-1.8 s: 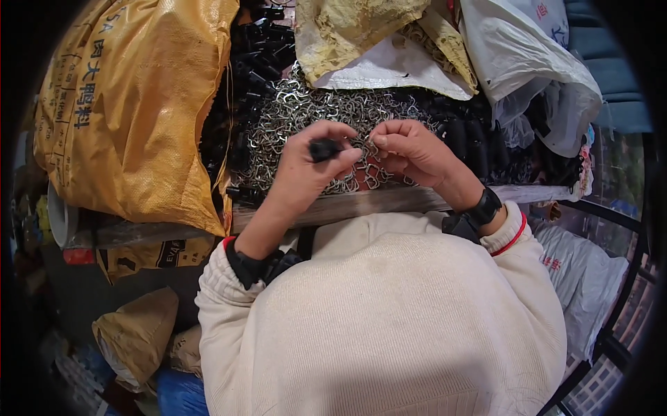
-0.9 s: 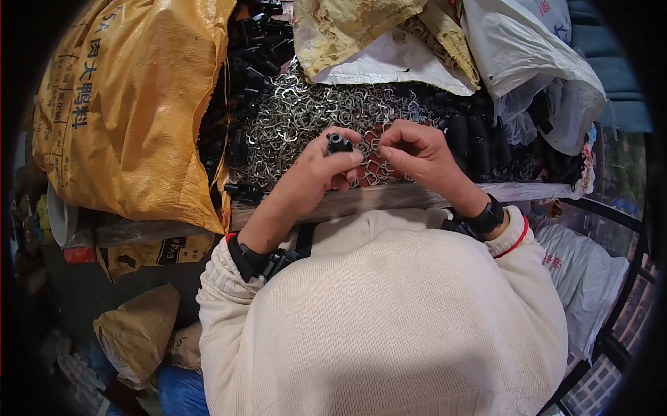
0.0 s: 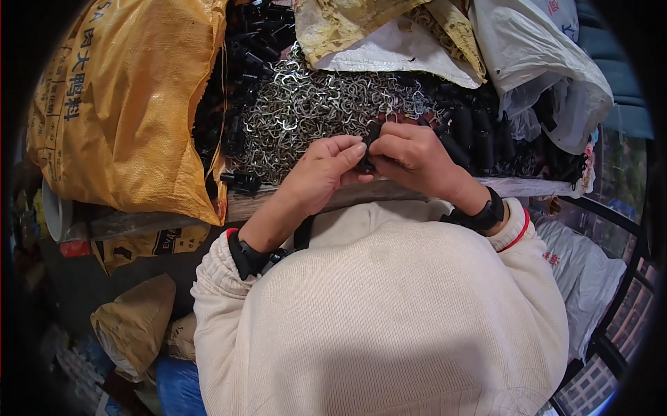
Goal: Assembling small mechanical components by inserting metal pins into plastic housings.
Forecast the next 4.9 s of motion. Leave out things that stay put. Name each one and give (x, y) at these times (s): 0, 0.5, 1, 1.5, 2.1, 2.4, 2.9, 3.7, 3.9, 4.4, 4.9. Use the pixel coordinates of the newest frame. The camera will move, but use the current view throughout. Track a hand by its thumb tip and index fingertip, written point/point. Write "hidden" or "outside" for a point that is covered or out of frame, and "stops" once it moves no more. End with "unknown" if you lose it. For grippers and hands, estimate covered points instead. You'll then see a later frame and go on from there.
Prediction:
black plastic inner housing: (370, 146) (367, 140) (347, 122) (348, 118) (351, 119) (353, 121) (350, 121) (353, 127) (358, 130) (368, 135) (368, 137)
small bent metal clip: hidden hidden hidden hidden (383, 124) (375, 132) (375, 133) (377, 130) (375, 135) (372, 146) hidden
left hand: (360, 143)/(376, 145) (361, 144)/(373, 141) (337, 126)/(355, 123) (337, 125)/(352, 121) (341, 127)/(357, 122) (345, 129)/(360, 121) (340, 128)/(359, 121) (341, 134)/(362, 129) (344, 136)/(365, 131) (356, 141)/(369, 134) (357, 142)/(369, 141)
right hand: (380, 159)/(381, 153) (378, 155)/(379, 148) (384, 108)/(384, 98) (378, 127)/(378, 117) (387, 119)/(387, 125) (383, 127)/(379, 133) (382, 136)/(382, 138) (385, 131)/(384, 136) (383, 140)/(385, 143) (383, 143)/(389, 141) (384, 147)/(388, 144)

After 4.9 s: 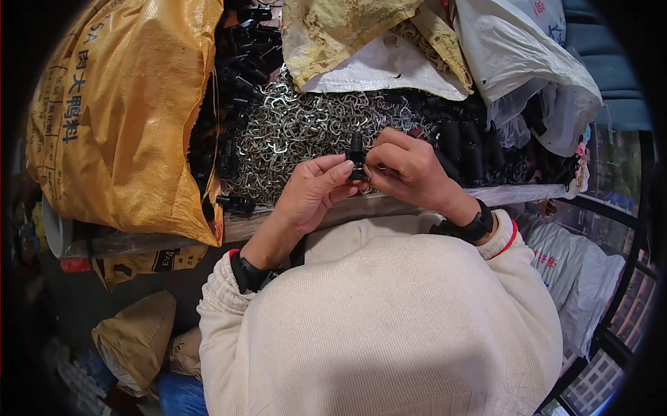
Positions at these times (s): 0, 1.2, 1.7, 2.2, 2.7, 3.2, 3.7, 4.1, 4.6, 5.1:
black plastic inner housing: (356, 157) (344, 151) (350, 147) (350, 184) (350, 191) (356, 200) (355, 160) (352, 145) (359, 148) (361, 160)
brass-colored latch piece: hidden hidden (377, 144) (362, 175) (365, 181) (366, 198) (355, 169) (355, 153) stops
small black plastic button: hidden hidden hidden hidden hidden hidden hidden (376, 138) (369, 146) (365, 152)
left hand: (346, 162)/(358, 160) (334, 161)/(345, 150) (338, 153)/(350, 146) (340, 164)/(353, 175) (343, 169)/(357, 185) (354, 187)/(362, 196) (347, 170)/(351, 161) (348, 155)/(350, 144) (353, 154)/(360, 147) (351, 152)/(362, 153)
right hand: (372, 166)/(376, 163) (391, 57)/(393, 48) (384, 152)/(370, 125) (375, 178)/(344, 139) (376, 191)/(352, 150) (376, 197)/(358, 169) (398, 102)/(393, 89) (385, 142)/(373, 127) (375, 150)/(364, 132) (370, 158)/(360, 136)

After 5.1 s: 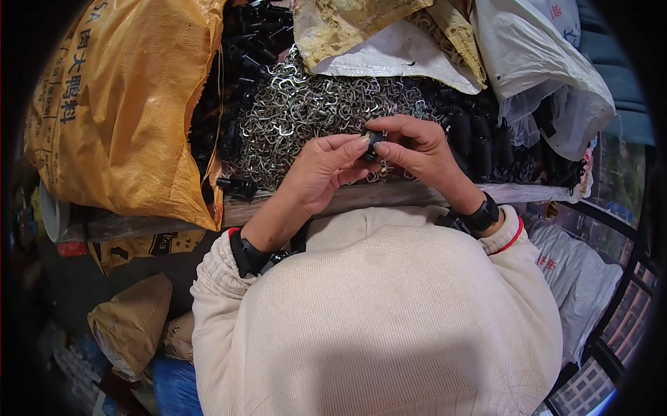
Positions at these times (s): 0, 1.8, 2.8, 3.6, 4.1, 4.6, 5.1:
black plastic inner housing: (370, 147) (378, 169) (368, 159) hidden hidden hidden hidden
brass-colored latch piece: (366, 140) (365, 166) (366, 156) hidden hidden hidden hidden
small black plastic button: (375, 139) (374, 169) (377, 159) hidden hidden hidden hidden
black handle shell with wrist strap: hidden (561, 127) (414, 152) (400, 163) (389, 162) (385, 170) hidden
left hand: (360, 138)/(371, 140) (367, 168)/(372, 161) (365, 158)/(370, 146) (368, 153)/(375, 149) (366, 146)/(372, 135) (373, 165)/(379, 141) (281, 114)/(277, 88)
right hand: (380, 146)/(371, 122) (552, 124)/(564, 123) (428, 175)/(426, 141) (394, 177)/(391, 143) (396, 188)/(383, 129) (388, 191)/(370, 144) (489, 142)/(501, 114)

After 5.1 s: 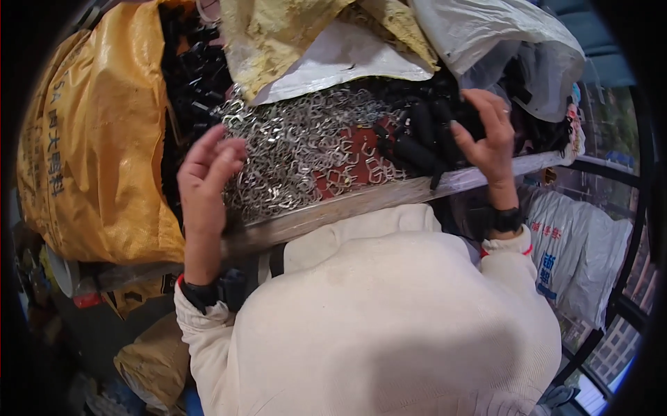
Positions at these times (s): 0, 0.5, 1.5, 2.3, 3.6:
black plastic inner housing: hidden hidden (267, 184) (293, 179) (308, 160)
left hand: (235, 151)/(229, 125) (197, 153)/(188, 136) (253, 182)/(257, 193) (321, 182)/(317, 175) (306, 156)/(320, 145)
right hand: (454, 127)/(461, 95) (462, 123)/(474, 92) (371, 140)/(374, 134) (322, 182)/(320, 188) (331, 161)/(331, 162)

